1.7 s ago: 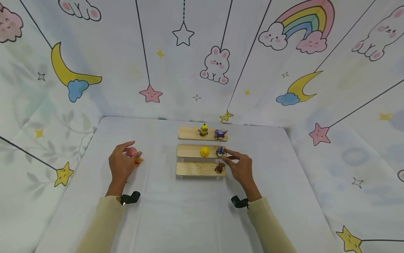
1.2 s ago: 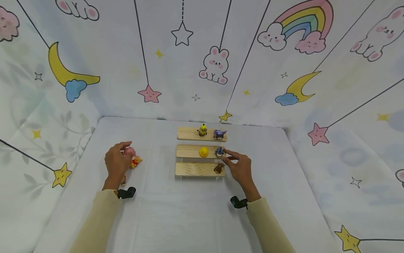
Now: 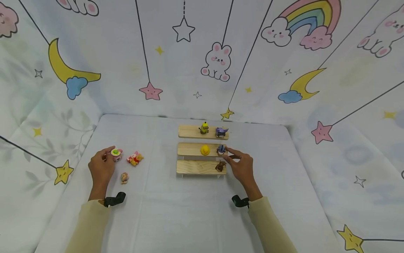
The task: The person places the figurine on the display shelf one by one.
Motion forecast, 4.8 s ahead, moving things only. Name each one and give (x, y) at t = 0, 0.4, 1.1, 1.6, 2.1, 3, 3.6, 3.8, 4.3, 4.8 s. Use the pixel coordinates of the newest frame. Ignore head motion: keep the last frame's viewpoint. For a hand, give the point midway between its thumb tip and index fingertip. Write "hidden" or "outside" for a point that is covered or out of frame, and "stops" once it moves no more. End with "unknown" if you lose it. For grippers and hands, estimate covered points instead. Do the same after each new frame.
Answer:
pink figurine with white and green hat: (116, 155) (115, 156) (117, 153) (124, 147) (133, 139) (156, 127) (172, 125) (176, 126) (184, 127) (187, 126)
left hand: (109, 150) (109, 150) (117, 149) (126, 143) (134, 135) (159, 124) (176, 122) (180, 122) (188, 124) (191, 124)

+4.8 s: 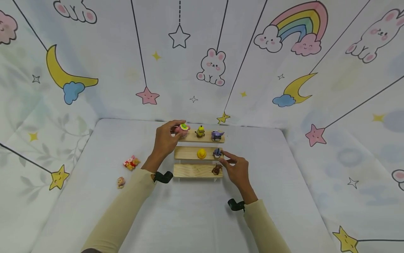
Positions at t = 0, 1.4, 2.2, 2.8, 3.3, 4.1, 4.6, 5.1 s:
pink Piglet figurine: (129, 162) (129, 162) (130, 159) (126, 162) (123, 164) (136, 152) (155, 149) (173, 149)
left hand: (187, 127) (137, 144) (129, 158) (127, 162) (124, 164) (140, 153) (160, 152) (177, 150)

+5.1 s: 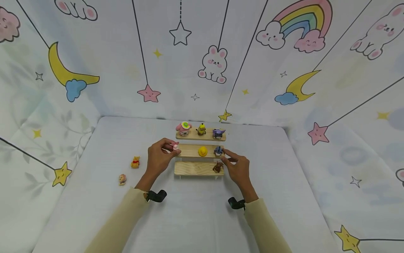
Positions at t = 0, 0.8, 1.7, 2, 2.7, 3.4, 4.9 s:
Winnie the Pooh figurine: (135, 162) (135, 162) (135, 162) (135, 162) (136, 161) (138, 161) (166, 158)
left hand: (178, 148) (186, 147) (161, 151) (149, 153) (137, 158) (140, 161) (170, 158)

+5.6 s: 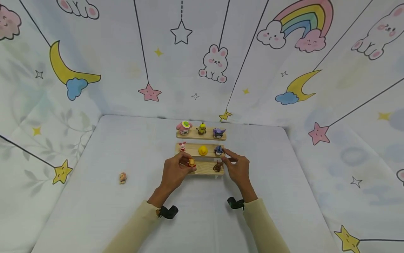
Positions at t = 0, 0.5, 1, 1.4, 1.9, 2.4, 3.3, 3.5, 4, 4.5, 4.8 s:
Winnie the Pooh figurine: (191, 164) (200, 166) stops
small tan figurine: (122, 178) (122, 178) (122, 178) (122, 178) (122, 178) (123, 178) (124, 178) (126, 178) (128, 177) (151, 172) (166, 169)
left hand: (195, 164) (204, 166) (205, 165) (204, 165) (184, 167) (151, 168) (126, 172) (129, 174) (131, 176) (156, 172) (171, 168)

